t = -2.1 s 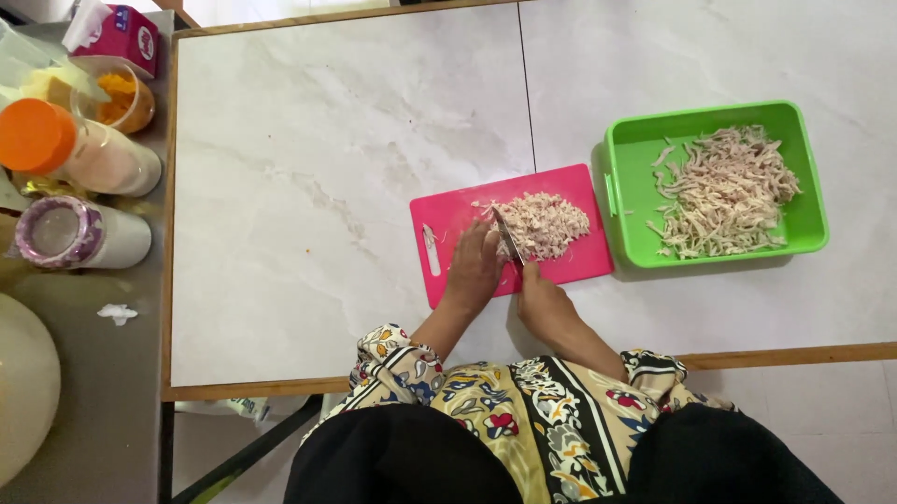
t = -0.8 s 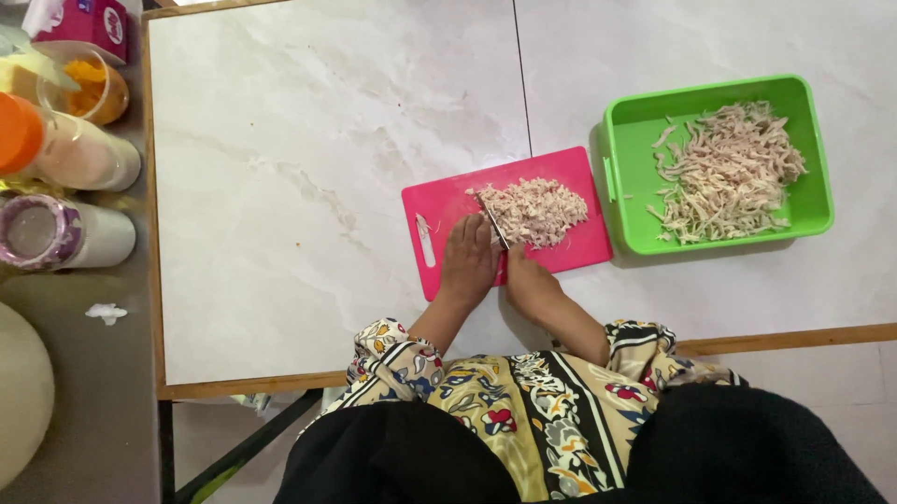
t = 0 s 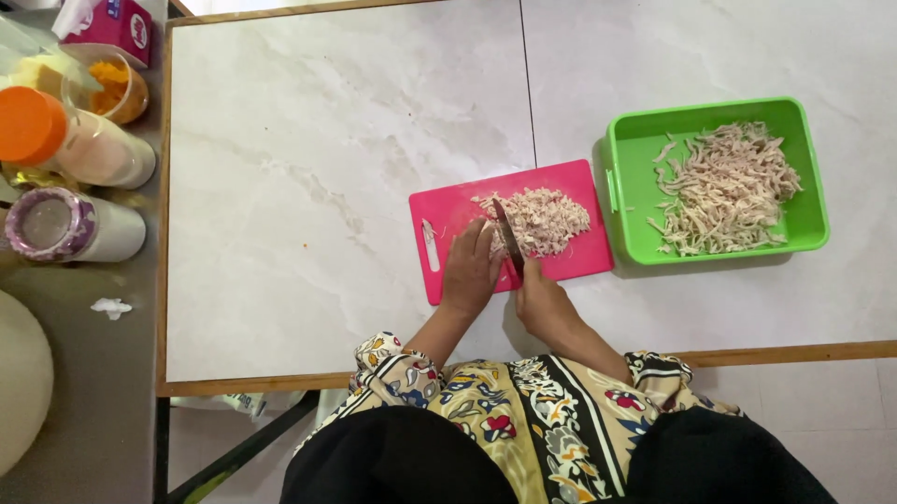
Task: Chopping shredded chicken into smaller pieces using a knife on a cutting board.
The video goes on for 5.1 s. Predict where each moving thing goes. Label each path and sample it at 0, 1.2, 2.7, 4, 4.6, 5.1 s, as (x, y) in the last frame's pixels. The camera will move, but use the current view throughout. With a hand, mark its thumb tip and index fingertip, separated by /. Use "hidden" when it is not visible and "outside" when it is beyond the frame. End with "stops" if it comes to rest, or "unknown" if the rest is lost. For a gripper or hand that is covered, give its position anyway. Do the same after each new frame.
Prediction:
left hand: (504, 250)/(491, 227) (498, 248)/(491, 239) (492, 250)/(492, 250) (496, 258)/(487, 219) (493, 257)/(484, 222) (497, 257)/(479, 219)

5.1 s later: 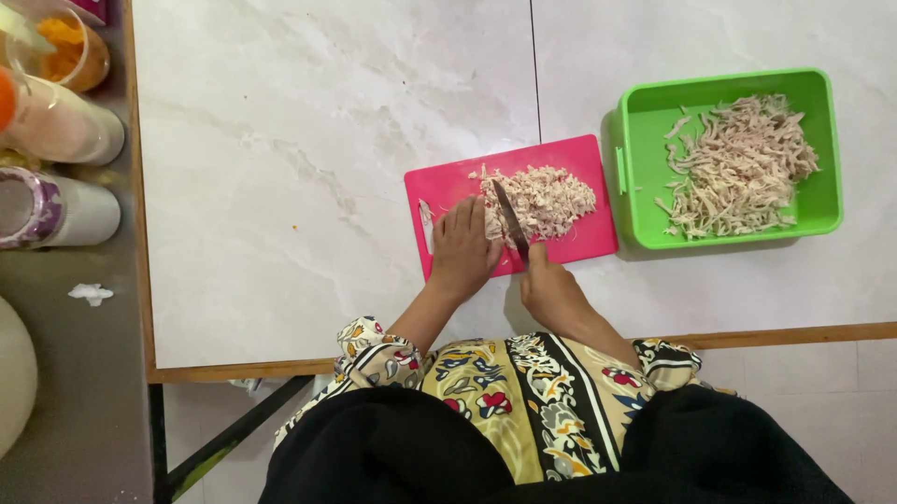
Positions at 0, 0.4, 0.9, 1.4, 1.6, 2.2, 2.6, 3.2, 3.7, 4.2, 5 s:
small kitchen knife: (512, 220) (499, 227) (494, 208) (495, 226) (486, 216) (500, 229) (495, 215) (496, 219) (494, 216) (496, 227) (500, 229)
left hand: (498, 241)/(481, 201) (494, 231)/(483, 218) (505, 243)/(487, 215) (496, 239)/(481, 212) (494, 238)/(482, 211) (496, 236)/(483, 213) (496, 238)/(483, 213) (492, 230)/(488, 214) (492, 236)/(489, 214) (494, 236)/(489, 220) (499, 232)/(487, 223)
right hand: (527, 280)/(531, 266) (524, 280)/(524, 262) (510, 262)/(513, 247) (520, 280)/(520, 262) (511, 267)/(511, 247) (517, 281)/(519, 257) (514, 268)/(517, 254) (516, 279)/(520, 255) (513, 273)/(517, 250) (518, 281)/(520, 262) (522, 287)/(524, 265)

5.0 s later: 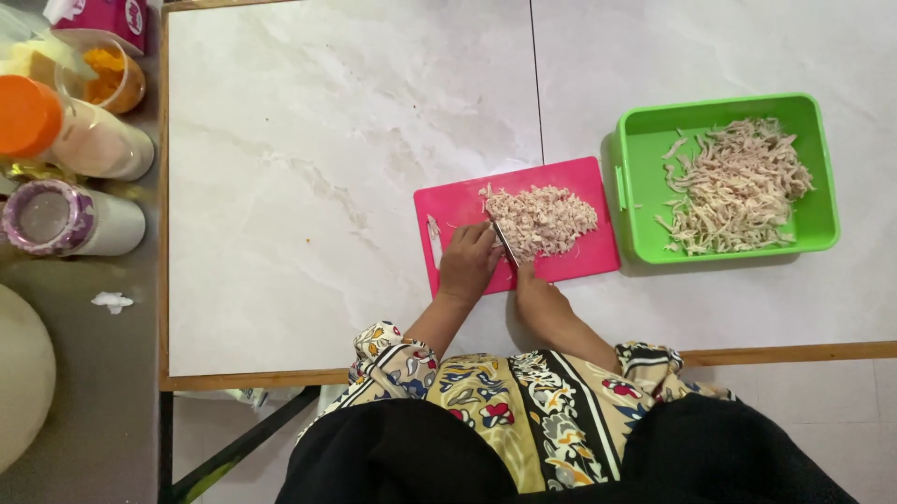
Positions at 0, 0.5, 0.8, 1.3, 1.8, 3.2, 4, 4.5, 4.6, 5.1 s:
small kitchen knife: (505, 244) (505, 240) (497, 237) (497, 230) (499, 239) (508, 235) (492, 225) (497, 239) (498, 241) (485, 221)
right hand: (526, 299)/(528, 279) (525, 295)/(530, 270) (519, 291)/(522, 270) (518, 288)/(524, 259) (521, 293)/(524, 267) (527, 293)/(529, 276) (518, 275)/(518, 255) (519, 292)/(522, 279) (519, 292)/(522, 272) (507, 271)/(511, 250)

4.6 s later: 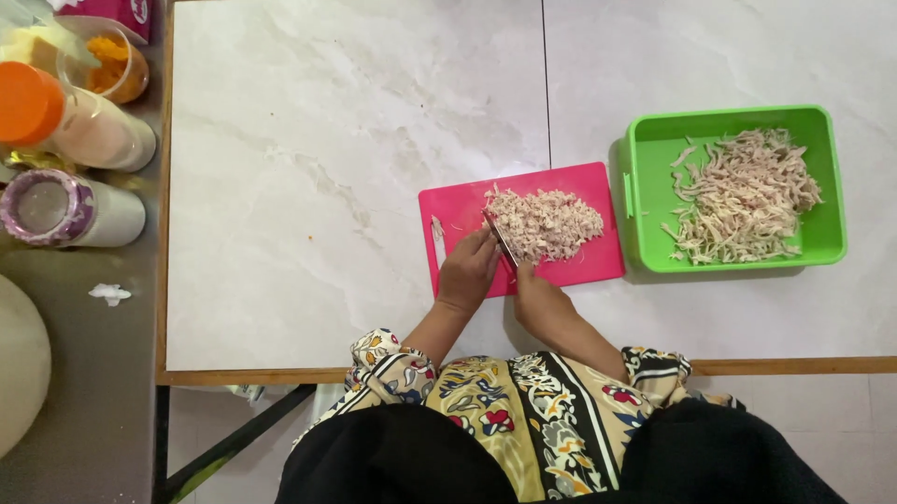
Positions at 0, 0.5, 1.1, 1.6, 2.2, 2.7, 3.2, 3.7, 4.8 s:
small kitchen knife: (503, 245) (490, 224) (499, 244) (494, 236) (498, 233) (493, 239) (500, 239) (496, 240) (502, 232)
left hand: (499, 249)/(495, 238) (498, 246)/(495, 239) (495, 252)/(491, 239) (496, 253)/(491, 238) (491, 252)/(490, 243) (492, 248)/(487, 246) (488, 266)/(487, 240) (491, 257)/(485, 229) (501, 254)/(492, 230)
right hand: (523, 298)/(526, 277) (511, 275)/(515, 255) (523, 297)/(525, 280) (519, 289)/(521, 269) (518, 289)/(522, 269) (513, 293)/(517, 269) (515, 289)/(520, 273) (514, 298)/(517, 282) (518, 294)/(522, 273)

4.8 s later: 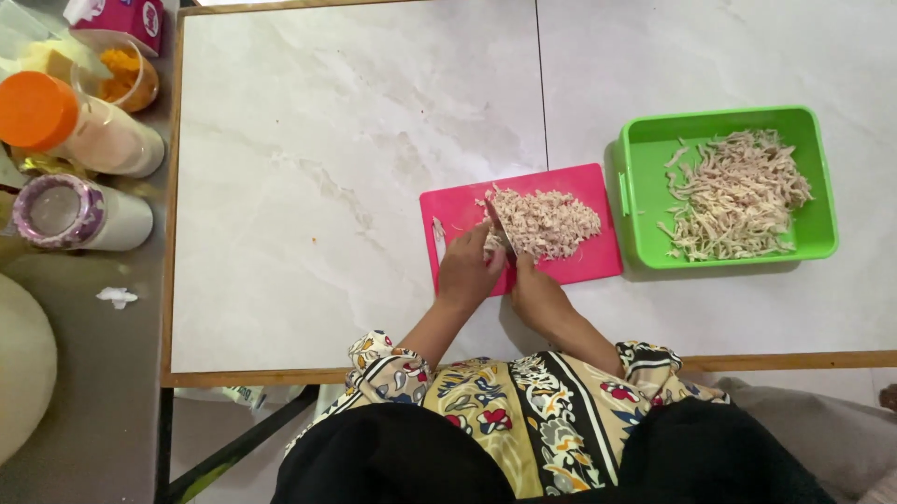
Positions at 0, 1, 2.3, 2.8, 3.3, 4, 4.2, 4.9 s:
small kitchen knife: (500, 230) (496, 239) (485, 234) (491, 240) stops
left hand: (499, 252)/(490, 228) (493, 252)/(488, 240) stops

